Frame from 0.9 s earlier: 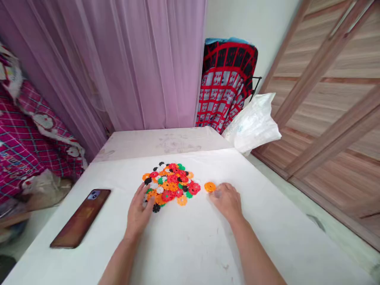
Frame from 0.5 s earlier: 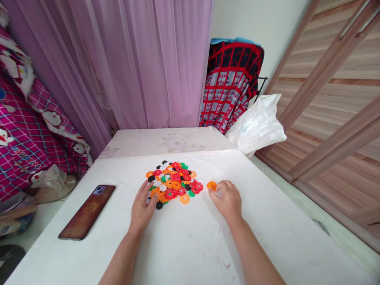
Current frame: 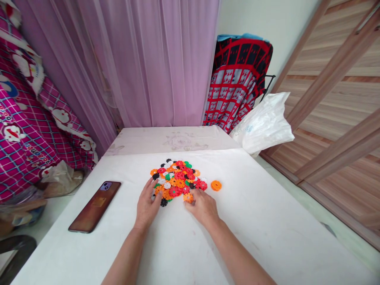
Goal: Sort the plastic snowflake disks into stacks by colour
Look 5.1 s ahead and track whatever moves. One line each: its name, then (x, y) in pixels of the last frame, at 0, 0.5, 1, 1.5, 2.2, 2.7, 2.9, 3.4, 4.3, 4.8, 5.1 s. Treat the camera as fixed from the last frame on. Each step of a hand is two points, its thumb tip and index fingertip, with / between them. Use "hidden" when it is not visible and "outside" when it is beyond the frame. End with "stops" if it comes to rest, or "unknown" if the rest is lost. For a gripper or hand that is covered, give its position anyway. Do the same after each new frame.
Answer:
orange snowflake disk: (189, 198) (217, 184) stops
red snowflake disk: hidden hidden hidden hidden hidden (181, 206) (181, 205) (212, 186) (201, 186) stops
left hand: (159, 191)/(158, 180) (159, 190)/(158, 180) (159, 190)/(157, 181) (159, 191)/(159, 181) (149, 189)/(152, 180) (149, 189)/(151, 180) (150, 188)/(151, 180) stops
right hand: (187, 202)/(189, 196) (218, 186)/(221, 184) (216, 185)/(217, 180) (194, 191)/(189, 189) (171, 200)/(169, 198) (183, 192)/(179, 192) (181, 208)/(179, 199) (211, 187)/(210, 182) (173, 209)/(172, 201) (176, 205)/(173, 196) (176, 206)/(174, 193)

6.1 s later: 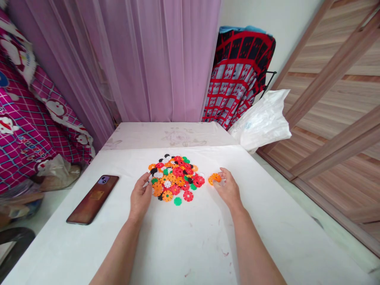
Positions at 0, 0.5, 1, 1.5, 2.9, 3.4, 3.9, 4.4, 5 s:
orange snowflake disk: (167, 196) (167, 196) (167, 196) (168, 195) (213, 179) (213, 182) (213, 182) (213, 182) hidden
orange snowflake disk: hidden hidden hidden hidden hidden (157, 192) (159, 190) (218, 178) (214, 180)
left hand: (151, 182)/(150, 174) (150, 182)/(149, 174) (150, 182)/(149, 174) (145, 182)/(146, 173) (152, 195)/(150, 185) (148, 197)/(151, 190) (147, 198)/(151, 192) (152, 199)/(152, 194) (149, 196)/(149, 192)
right hand: (215, 181)/(219, 169) (211, 182)/(214, 171) (211, 180)/(211, 172) (167, 200)/(168, 193) (215, 179)/(214, 176) (156, 197)/(158, 192) (161, 193)/(162, 187) (218, 180)/(220, 177) (213, 184)/(217, 173)

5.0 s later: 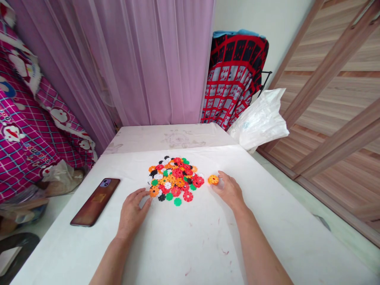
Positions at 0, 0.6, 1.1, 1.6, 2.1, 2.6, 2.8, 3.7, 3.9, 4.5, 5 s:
orange snowflake disk: (213, 180) (217, 175) (218, 171) (218, 171) (218, 171) (218, 171) (218, 171) hidden hidden hidden hidden
orange snowflake disk: (154, 192) (154, 192) (152, 191) (165, 193) (194, 200) (203, 190) (229, 172) (218, 171) stops
left hand: (150, 198)/(149, 193) (148, 198)/(148, 193) (155, 195)/(150, 187) (166, 197)/(164, 186) (184, 204)/(182, 188) (175, 202)/(177, 193) (173, 200)/(175, 192) (170, 197)/(172, 189) (166, 197)/(165, 187) (167, 205)/(169, 192) (158, 200)/(158, 188)
right hand: (213, 185)/(216, 173) (216, 178)/(219, 167) (220, 178)/(222, 169) (210, 187)/(206, 185) (200, 202)/(196, 194) (204, 193)/(202, 185) (227, 174)/(227, 170) (208, 177)/(205, 176) (194, 186)/(192, 179) (178, 194)/(173, 187) (171, 195)/(168, 188)

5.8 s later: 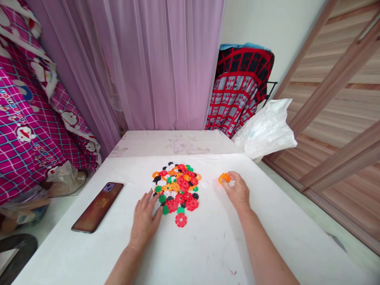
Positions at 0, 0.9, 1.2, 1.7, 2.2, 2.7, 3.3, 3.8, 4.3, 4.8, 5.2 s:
orange snowflake disk: (198, 177) (198, 177) (198, 177) (197, 178) (209, 188) (226, 178) stops
right hand: (223, 180)/(226, 174) (221, 181)/(218, 176) (217, 178)/(215, 172) (196, 180)/(195, 174) (207, 189)/(210, 181) (225, 180)/(230, 173) (191, 188)/(190, 180) (186, 195)/(181, 191) (190, 194)/(185, 192) (187, 192)/(184, 184) (188, 191)/(186, 181)

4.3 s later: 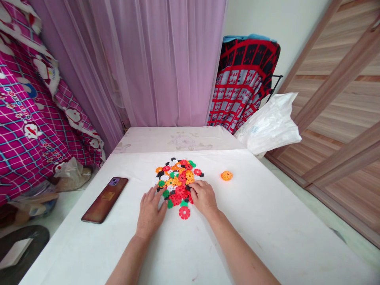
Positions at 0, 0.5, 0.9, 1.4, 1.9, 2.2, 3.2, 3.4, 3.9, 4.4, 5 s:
orange snowflake disk: (189, 180) (190, 183) (191, 182) (229, 172) stops
left hand: (163, 200)/(164, 189) (163, 201)/(164, 189) (164, 201)/(165, 189) (163, 200)/(164, 189) (164, 200)/(164, 189) (163, 200)/(164, 189) (164, 200)/(165, 189) (164, 200)/(164, 189) (163, 200)/(165, 190) (167, 201)/(166, 189) (172, 205)/(170, 190)
right hand: (193, 188)/(188, 187) (190, 187)/(187, 179) (190, 186)/(188, 176) (227, 174)/(227, 169) (225, 174)/(226, 169) (211, 175)/(208, 173) (211, 185)/(211, 184) (213, 187)/(212, 185) (213, 183)/(211, 179) (196, 192)/(193, 186) (191, 177)/(191, 172)

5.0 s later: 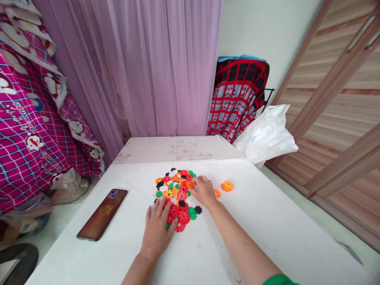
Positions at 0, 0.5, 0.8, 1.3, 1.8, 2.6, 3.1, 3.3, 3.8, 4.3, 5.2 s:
orange snowflake disk: (191, 185) (208, 190) (215, 192) (216, 193) (216, 193) (216, 193) hidden hidden hidden hidden hidden
orange snowflake disk: hidden hidden hidden hidden hidden (184, 193) (217, 193) (217, 191) (217, 192) (216, 193) hidden
left hand: (172, 218)/(171, 202) (172, 217)/(170, 203) (172, 217)/(170, 203) (172, 218)/(171, 203) (172, 218)/(171, 203) (175, 218)/(179, 216) (174, 218)/(178, 215) (174, 219)/(177, 214) (170, 216)/(175, 214) (167, 217)/(170, 211) (168, 216)/(171, 211)
right hand: (192, 188)/(191, 183) (205, 192)/(205, 188) (214, 194)/(215, 190) (217, 196)/(216, 193) (177, 200)/(173, 197) (182, 197)/(182, 189) (217, 197)/(219, 191) (217, 195)/(219, 190) (215, 194)/(217, 190) (176, 207)/(174, 200) (207, 193)/(206, 192)

